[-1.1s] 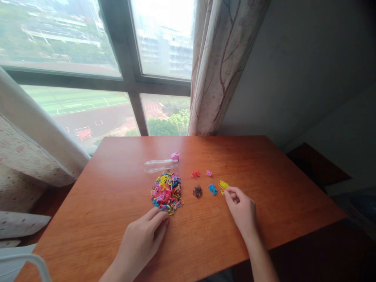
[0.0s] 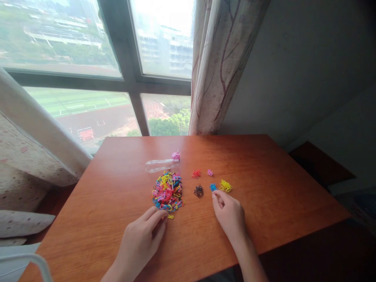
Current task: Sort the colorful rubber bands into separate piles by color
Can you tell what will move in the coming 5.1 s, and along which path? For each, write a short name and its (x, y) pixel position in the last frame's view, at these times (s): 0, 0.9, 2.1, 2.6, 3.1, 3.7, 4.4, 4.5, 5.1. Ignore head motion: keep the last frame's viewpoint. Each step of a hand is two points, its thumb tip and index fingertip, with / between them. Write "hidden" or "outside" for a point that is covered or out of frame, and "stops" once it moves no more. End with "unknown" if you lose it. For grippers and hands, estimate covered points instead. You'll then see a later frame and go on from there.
blue rubber band: hidden hidden hidden (165, 209) (166, 209) (173, 208) (185, 195) (193, 193) (215, 188)
red rubber band: hidden hidden hidden hidden hidden (175, 211) (186, 207) (187, 209) (187, 211)
left hand: (162, 219)/(168, 217) (161, 219)/(167, 217) (165, 217)/(167, 216) (162, 211)/(166, 208) (163, 209)/(164, 209) (169, 211)/(170, 212) (180, 195)/(182, 196) (186, 191)/(189, 194) (212, 185)/(213, 183)
right hand: (215, 196)/(212, 198) (225, 198)/(221, 193) (189, 210)/(184, 211) (189, 211)/(183, 211) (189, 210)/(183, 212) (174, 216)/(173, 217) (192, 211)/(188, 212) (192, 212)/(188, 215) (191, 213)/(187, 216)

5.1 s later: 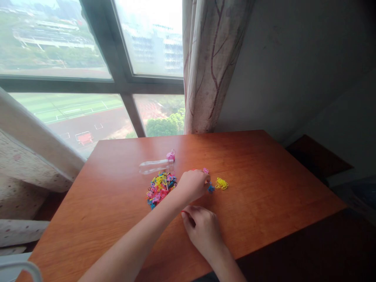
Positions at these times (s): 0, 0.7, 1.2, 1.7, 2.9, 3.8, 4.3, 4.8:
red rubber band: (183, 211) (179, 210) (178, 209) (178, 209) (178, 209) (178, 206) (185, 184) (195, 175)
yellow rubber band: (166, 217) (166, 217) (166, 217) (167, 220) (219, 186) hidden hidden hidden
left hand: (208, 184)/(208, 182) (161, 212)/(166, 211) (160, 220)/(165, 219) (160, 221)/(166, 220) (161, 222)/(166, 221) (169, 210)/(174, 215) (183, 185)/(185, 188) (193, 176)/(192, 178)
right hand: (187, 213)/(184, 217) (185, 213)/(182, 217) (182, 214)/(177, 213) (173, 224)/(171, 224) (225, 189)/(224, 189) (192, 211)/(189, 217) (187, 217)/(182, 220) (188, 217)/(183, 220)

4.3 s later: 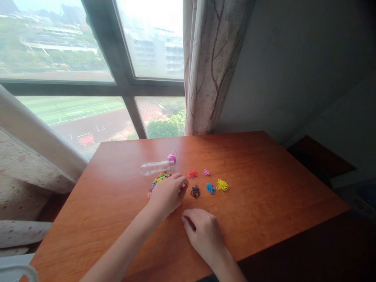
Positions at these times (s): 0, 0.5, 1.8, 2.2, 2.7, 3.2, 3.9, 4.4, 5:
red rubber band: (186, 186) (196, 176) hidden hidden hidden hidden hidden hidden hidden
blue rubber band: hidden hidden (175, 206) (175, 208) (180, 206) (211, 192) hidden hidden hidden
left hand: (183, 186)/(185, 189) (194, 177)/(193, 179) (162, 218)/(167, 215) (161, 219)/(167, 215) (160, 217)/(166, 214) (162, 218)/(166, 216) (156, 217)/(162, 214) (162, 221)/(169, 218) (163, 220)/(167, 220)
right hand: (188, 219)/(183, 222) (189, 218)/(184, 222) (181, 212)/(177, 208) (181, 211)/(178, 212) (186, 208)/(183, 209) (214, 195)/(214, 196) (201, 202)/(199, 205) (184, 217)/(181, 224) (183, 217)/(182, 223)

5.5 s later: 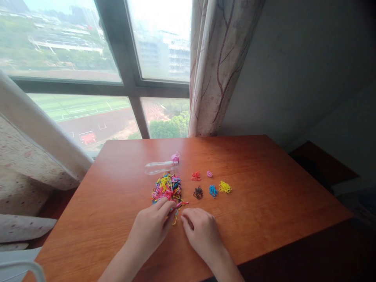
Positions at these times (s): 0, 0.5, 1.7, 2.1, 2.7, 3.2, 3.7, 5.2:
dark brown rubber band: (177, 207) (199, 190) hidden hidden hidden hidden hidden hidden
yellow rubber band: (175, 222) (175, 222) (175, 222) (169, 220) (223, 190) (226, 189) hidden hidden
blue rubber band: hidden hidden (163, 215) (163, 215) (163, 215) (163, 215) (164, 214) (215, 191)
left hand: (173, 210)/(175, 210) (193, 192)/(194, 193) (158, 217)/(161, 216) (158, 217)/(161, 217) (159, 218)/(162, 217) (159, 218)/(162, 217) (163, 220)/(161, 222) (208, 191)/(212, 191)
right hand: (187, 217)/(185, 223) (188, 217)/(184, 222) (175, 226)/(175, 229) (176, 224)/(174, 230) (228, 193)/(228, 194) (229, 191)/(229, 189) (195, 209)/(191, 208) (189, 217)/(186, 220)

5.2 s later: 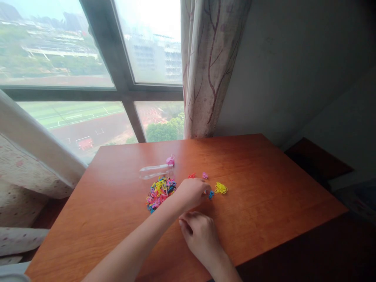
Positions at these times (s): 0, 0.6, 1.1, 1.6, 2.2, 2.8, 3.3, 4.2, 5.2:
yellow rubber band: hidden hidden (171, 216) (171, 215) (174, 217) (174, 218) (179, 216) (221, 190) hidden
blue rubber band: hidden hidden (167, 215) (169, 216) (172, 218) (170, 220) (169, 220) (169, 220) (209, 191)
left hand: (203, 193)/(208, 194) (171, 205)/(175, 206) (159, 223)/(164, 223) (159, 224)/(164, 225) (160, 224)/(167, 216) (160, 226)/(169, 223) (160, 226)/(169, 224) (161, 226)/(169, 224) (202, 194)/(203, 195)
right hand: (185, 221)/(182, 224) (185, 221)/(181, 225) (179, 216)/(174, 215) (179, 214)/(175, 216) (179, 217)/(177, 220) (179, 220)/(177, 222) (185, 215)/(183, 218) (226, 192)/(226, 190) (208, 211)/(204, 211)

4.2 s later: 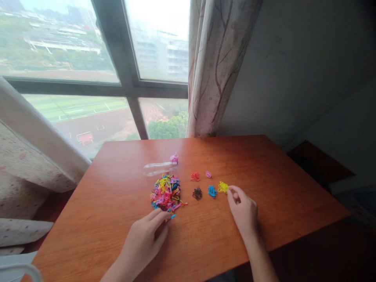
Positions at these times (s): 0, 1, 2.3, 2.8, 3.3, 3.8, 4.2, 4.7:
blue rubber band: (173, 217) (212, 189) hidden hidden hidden hidden hidden hidden
red rubber band: (185, 204) hidden (184, 204) (184, 206) (192, 192) (196, 178) hidden hidden
left hand: (165, 223)/(172, 220) (206, 192)/(206, 194) (163, 218)/(168, 217) (164, 217)/(168, 218) (163, 219)/(168, 220) (164, 218)/(168, 220) (163, 218)/(168, 219) (162, 215)/(167, 213)
right hand: (229, 191)/(229, 190) (211, 209)/(207, 209) (192, 208)/(188, 207) (190, 207)/(189, 211) (197, 195)/(196, 199) (200, 177)/(200, 178) (197, 187)/(195, 189) (191, 211)/(187, 217)

